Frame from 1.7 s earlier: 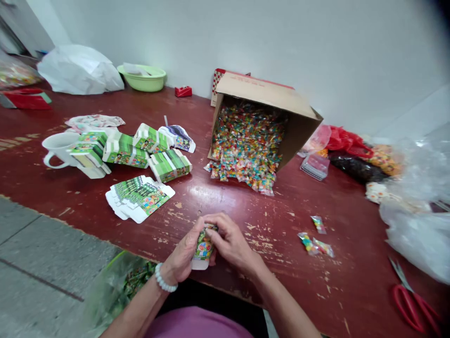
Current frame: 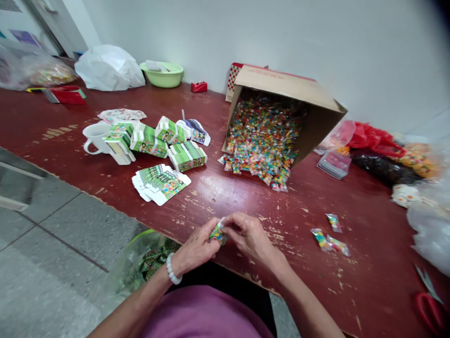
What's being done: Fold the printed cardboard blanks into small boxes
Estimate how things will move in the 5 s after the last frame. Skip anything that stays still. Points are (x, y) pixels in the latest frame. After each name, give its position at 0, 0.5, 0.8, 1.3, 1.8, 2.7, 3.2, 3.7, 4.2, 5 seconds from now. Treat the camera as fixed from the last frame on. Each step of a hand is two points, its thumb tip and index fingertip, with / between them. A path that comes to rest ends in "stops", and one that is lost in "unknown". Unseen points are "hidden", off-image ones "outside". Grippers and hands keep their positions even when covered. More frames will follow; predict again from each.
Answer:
green printed cardboard box: (217, 236) (207, 237) (208, 241) (210, 245) (209, 243) (208, 243) (206, 243) (204, 245) (206, 239) (207, 243)
left hand: (220, 243)/(227, 232) (211, 215)/(216, 218) (212, 220)/(216, 215) (214, 220)/(223, 223) (208, 216)/(219, 218) (211, 220)/(215, 213) (209, 219)/(216, 212) (209, 218)/(221, 223) (199, 214)/(214, 214) (206, 220)/(215, 215)
right hand: (226, 227)/(222, 226) (225, 228)/(220, 222) (224, 231)/(217, 230) (221, 229)/(219, 222) (217, 229)/(216, 222) (214, 228)/(213, 227) (213, 231)/(210, 227) (213, 233)/(210, 232) (214, 230)/(218, 227) (217, 231)/(219, 229)

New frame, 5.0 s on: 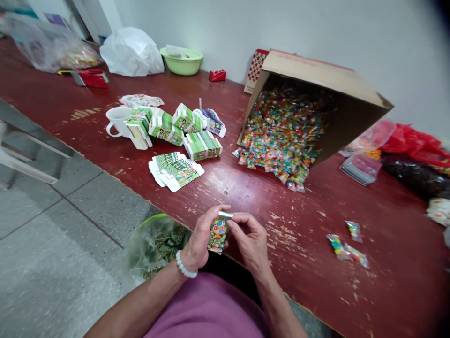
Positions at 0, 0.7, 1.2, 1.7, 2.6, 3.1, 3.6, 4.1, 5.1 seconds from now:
green printed cardboard box: (185, 176) (185, 176) (185, 176) (185, 176) (185, 176) (187, 176) (210, 228) (216, 246) (221, 232)
left hand: (219, 210)/(228, 206) (225, 213)/(233, 212) (223, 209)/(233, 216) (215, 211)/(221, 210) (164, 206)/(164, 197) (188, 184)/(180, 174) (213, 228)/(210, 224) (220, 262)/(231, 262) (224, 225)/(222, 213)
right hand: (229, 222)/(231, 221) (227, 224)/(227, 224) (226, 219)/(224, 222) (205, 246)/(215, 216) (215, 221)/(214, 209) (215, 220)/(211, 213) (224, 207)/(223, 200) (225, 227)/(225, 204) (231, 217)/(230, 215)

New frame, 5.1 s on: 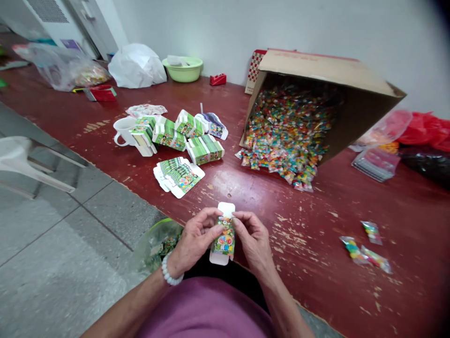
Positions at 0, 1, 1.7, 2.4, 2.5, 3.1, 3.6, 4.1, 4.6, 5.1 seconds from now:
green printed cardboard box: (224, 236) (220, 242) (219, 241) (221, 244) (221, 245) (223, 239) (225, 243) (230, 245) (228, 241) (230, 238)
left hand: (226, 229)/(224, 216) (225, 218)/(236, 216) (225, 221)/(236, 218) (227, 221)/(234, 216) (229, 222)/(235, 216) (228, 220)/(237, 223) (229, 221)/(237, 221) (235, 223)/(240, 217) (230, 217)/(239, 217) (231, 215)/(241, 216)
right hand: (234, 220)/(233, 218) (227, 225)/(229, 227) (227, 221)/(230, 227) (232, 227)/(227, 230) (233, 227)/(229, 230) (234, 226)/(230, 227) (236, 228)/(237, 234) (244, 226)/(242, 235) (239, 231)/(237, 235) (236, 226)/(231, 220)

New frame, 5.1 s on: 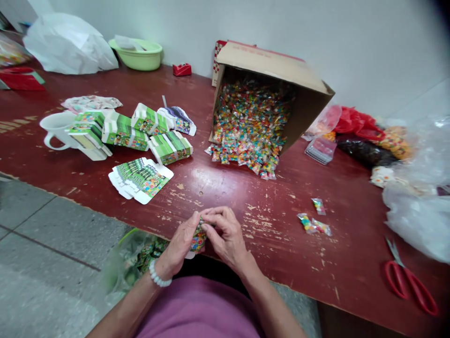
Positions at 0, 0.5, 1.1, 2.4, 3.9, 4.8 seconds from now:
green printed cardboard box: (198, 239) (192, 212) (189, 216) (201, 241) (190, 246) (140, 254)
left hand: (199, 216)/(211, 214) (198, 206)/(192, 198) (188, 226)/(194, 217) (213, 240)/(216, 228) (186, 215)/(210, 215) (145, 232)/(154, 216)
right hand: (205, 226)/(198, 221) (258, 174)/(268, 164) (242, 197)/(245, 184) (217, 222)/(217, 220) (195, 227)/(199, 233) (147, 270)/(157, 213)

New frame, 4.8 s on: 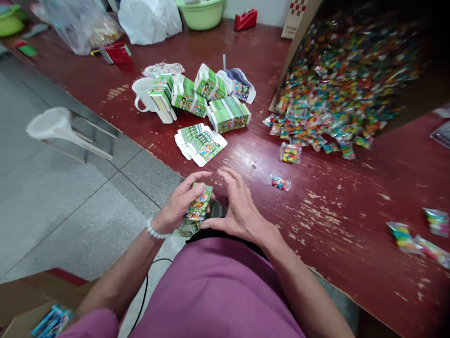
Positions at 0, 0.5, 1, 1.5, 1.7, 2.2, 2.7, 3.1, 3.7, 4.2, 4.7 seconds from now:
green printed cardboard box: (210, 148) (210, 148) (207, 147) (212, 155) (238, 196) (239, 213) (241, 203) (249, 203) (243, 213) stops
left hand: (205, 186)/(210, 175) (210, 155)/(200, 144) (212, 156)/(201, 146) (210, 156)/(209, 158) (235, 195)/(238, 199) (244, 235)/(255, 232) (260, 215)/(256, 215) (252, 203)/(240, 176) (250, 196)/(249, 190) (246, 185)/(259, 191) (248, 189)/(259, 188)
right hand: (205, 218)/(217, 171) (251, 193)/(252, 181) (251, 195)/(250, 181) (252, 188)/(257, 175) (257, 182)/(254, 175) (250, 199)/(252, 173) (250, 200)/(243, 194) (261, 194)/(270, 179) (254, 198)/(256, 192) (254, 199)/(251, 203) (257, 195)/(253, 201)

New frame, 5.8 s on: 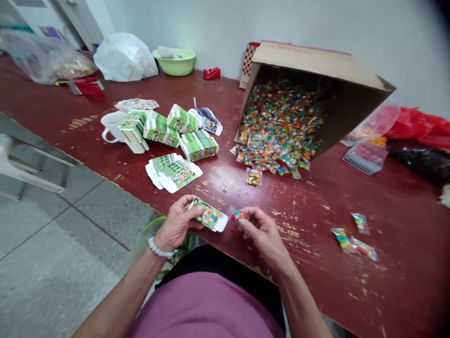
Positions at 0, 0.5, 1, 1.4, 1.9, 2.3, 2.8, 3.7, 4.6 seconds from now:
green printed cardboard box: (207, 215) (221, 238) (212, 231) (213, 236) (213, 235) (213, 237) (214, 239) (210, 239) hidden
packet of red and blue candy: (238, 216) (227, 220) hidden hidden hidden hidden hidden hidden hidden
left hand: (206, 208)/(198, 200) (225, 248)/(232, 230) (214, 209)/(224, 213) (217, 214)/(225, 213) (214, 209)/(227, 213) (216, 214)/(226, 219) (218, 215)/(228, 211) (219, 216)/(228, 213) (153, 224)/(152, 212)
right hand: (238, 218)/(238, 215) (233, 219)/(230, 212) (226, 227)/(224, 221) (224, 222)/(224, 212) (220, 229)/(219, 224) (224, 226)/(229, 225) (223, 225)/(221, 222) (218, 232)/(217, 230) (210, 224)/(214, 203)

